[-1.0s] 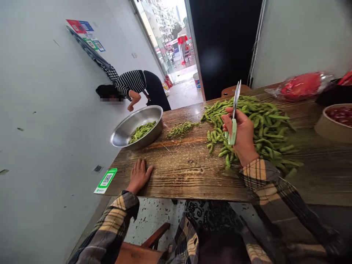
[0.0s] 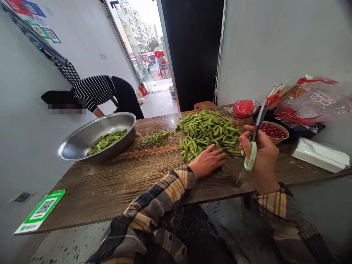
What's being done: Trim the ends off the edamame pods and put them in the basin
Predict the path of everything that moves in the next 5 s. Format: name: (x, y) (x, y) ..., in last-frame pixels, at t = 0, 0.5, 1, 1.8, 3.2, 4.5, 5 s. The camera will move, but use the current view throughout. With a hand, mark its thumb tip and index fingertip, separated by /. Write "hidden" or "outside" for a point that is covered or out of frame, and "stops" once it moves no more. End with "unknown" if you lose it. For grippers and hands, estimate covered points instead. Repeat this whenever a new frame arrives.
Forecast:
green-handled scissors: (225, 133) (203, 135) (196, 131) (182, 143) (176, 152) (177, 149) (176, 154)
large heap of edamame pods: (209, 132) (201, 133) (206, 130) stops
handful of edamame pods: hidden hidden hidden (165, 152) (160, 151) (158, 146) (160, 149)
left hand: (220, 165)/(227, 163) (163, 149)/(168, 146) (176, 154)/(175, 147) (166, 151)/(170, 146) (165, 151)/(169, 151) (160, 149)/(161, 149) (162, 151)/(163, 150)

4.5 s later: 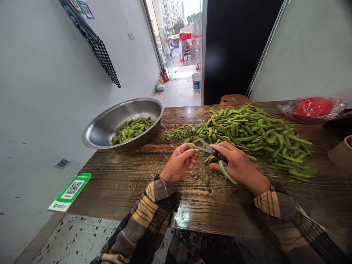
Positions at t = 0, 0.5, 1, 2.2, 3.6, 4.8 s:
green-handled scissors: (216, 153) (213, 160) (222, 147) (219, 149) (217, 154) (217, 153)
handful of edamame pods: (192, 146) (193, 149) (184, 147) (196, 143) (192, 149) (193, 149)
left hand: (196, 150)/(195, 149) (197, 153)/(196, 151) (189, 144)/(189, 144) (200, 148)/(200, 146) (201, 151)/(200, 150) (199, 149)/(196, 147)
right hand: (211, 164)/(209, 147) (210, 168)/(206, 155) (217, 153)/(217, 140) (215, 158)/(214, 144) (214, 163)/(212, 150) (212, 161)/(212, 148)

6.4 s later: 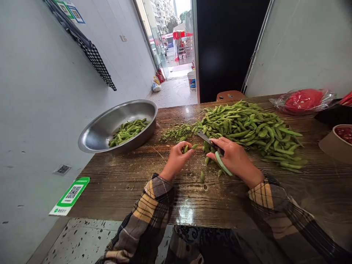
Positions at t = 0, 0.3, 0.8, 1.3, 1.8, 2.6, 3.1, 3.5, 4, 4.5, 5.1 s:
green-handled scissors: (214, 147) (211, 149) (210, 152) (210, 153) (211, 149) (210, 152) (215, 145) (213, 145) (213, 145) (211, 151) (209, 153)
handful of edamame pods: (187, 149) (186, 147) (188, 150) (187, 150) (183, 145) (183, 150) (174, 148) (179, 138) (184, 146) (188, 149) (187, 149)
left hand: (194, 150)/(192, 151) (195, 149)/(194, 149) (198, 152)/(197, 154) (195, 152)/(195, 153) (189, 145)/(185, 146) (188, 145)/(186, 145) (179, 139)/(176, 142) (182, 142)/(182, 140) (189, 142)/(188, 143) (197, 148)/(195, 149) (197, 149)/(197, 148)
right hand: (208, 154)/(208, 142) (207, 160)/(205, 145) (207, 161)/(205, 149) (208, 163)/(205, 153) (207, 160)/(206, 147) (205, 161)/(204, 148) (209, 151)/(209, 142) (207, 152)/(208, 141) (207, 154)/(208, 142) (205, 163)/(203, 147) (205, 167)/(202, 149)

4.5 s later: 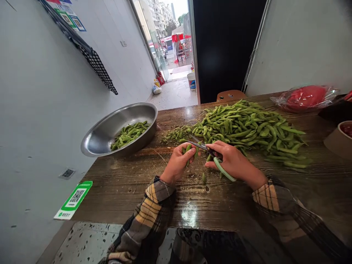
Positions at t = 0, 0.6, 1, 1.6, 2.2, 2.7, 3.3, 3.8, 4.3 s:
green-handled scissors: (212, 153) (210, 155) (210, 156) (213, 151) (210, 154) (211, 154) (218, 146) (217, 147) (215, 149)
handful of edamame pods: (189, 151) (187, 151) (187, 151) (185, 150) (186, 155) (185, 154) (193, 162) (188, 159) (183, 157)
left hand: (197, 150)/(196, 151) (198, 151)/(198, 150) (198, 152)/(197, 151) (193, 149)/(190, 147) (195, 151)/(191, 150) (191, 149)/(189, 147) (202, 171)/(200, 169) (209, 181)/(211, 179) (197, 152)/(194, 153)
right hand: (206, 164)/(204, 149) (206, 169)/(202, 151) (205, 169)/(202, 151) (207, 160)/(206, 147) (205, 166)/(203, 149) (206, 162)/(205, 150) (210, 152)/(211, 141) (210, 154)/(210, 143) (208, 158)/(209, 145)

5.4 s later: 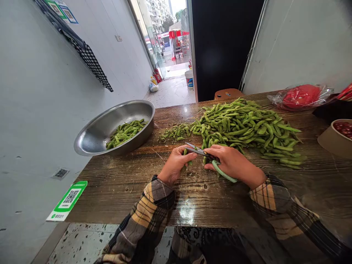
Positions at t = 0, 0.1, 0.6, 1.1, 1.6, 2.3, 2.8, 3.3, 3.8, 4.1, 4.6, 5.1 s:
green-handled scissors: (207, 155) (206, 154) (208, 151) (207, 153) (214, 143) (214, 144) (214, 144) (207, 151) (215, 144) (218, 141) stops
small pile of pod trimmings: (175, 132) (175, 132) (175, 132) (175, 132) (175, 132) (175, 132) (175, 132) (175, 132) (175, 132) (175, 132) (175, 132) (185, 133)
handful of edamame pods: (186, 153) (186, 153) (181, 154) (184, 157) (142, 132) hidden hidden hidden hidden hidden hidden hidden
green edamame pod: (180, 139) (180, 139) (180, 139) (180, 139) (180, 139) (186, 136) (191, 135) (193, 150) (179, 141) hidden hidden hidden
left hand: (199, 154)/(196, 153) (198, 153)/(194, 153) (191, 148)/(189, 147) (194, 149)/(192, 150) (145, 120)/(143, 123) (181, 142)/(182, 141) (192, 138)/(190, 138) (199, 149)/(198, 148) (180, 137)/(183, 138) (181, 127)/(180, 128) (172, 128)/(172, 130) (185, 130)/(185, 132)
right hand: (205, 166)/(204, 158) (205, 165)/(204, 157) (205, 164)/(202, 148) (204, 162)/(202, 151) (208, 150)/(209, 140) (207, 150)/(208, 141) (207, 152)/(208, 140) (206, 165)/(203, 149) (209, 152)/(209, 142) (211, 149)/(211, 138) stops

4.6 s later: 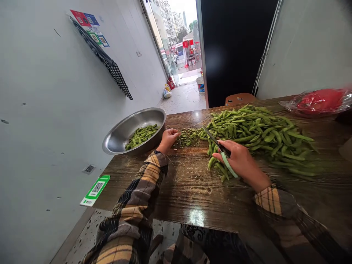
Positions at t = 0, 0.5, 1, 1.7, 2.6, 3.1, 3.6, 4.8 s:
green-handled scissors: (220, 147) (221, 147) (223, 145) (224, 143) (228, 142) (227, 141) (235, 140) (222, 148)
small pile of pod trimmings: (186, 137) (192, 138) (178, 137) (169, 138) (173, 140) (178, 139) stops
green edamame pod: hidden hidden hidden hidden hidden hidden (208, 154) (199, 161)
left hand: (181, 133)/(181, 134) (193, 135)/(192, 136) (195, 128)/(196, 129) (186, 134)/(188, 133) (196, 135)/(197, 132) (208, 137)/(208, 134) (207, 156)/(205, 146) (200, 154)/(200, 157)
right hand: (214, 154)/(215, 143) (214, 153)/(215, 143) (216, 151)/(216, 141) (217, 150)/(218, 140) (220, 147)/(221, 138) (219, 147)/(221, 138) (225, 142)/(226, 133) (214, 154)/(215, 143)

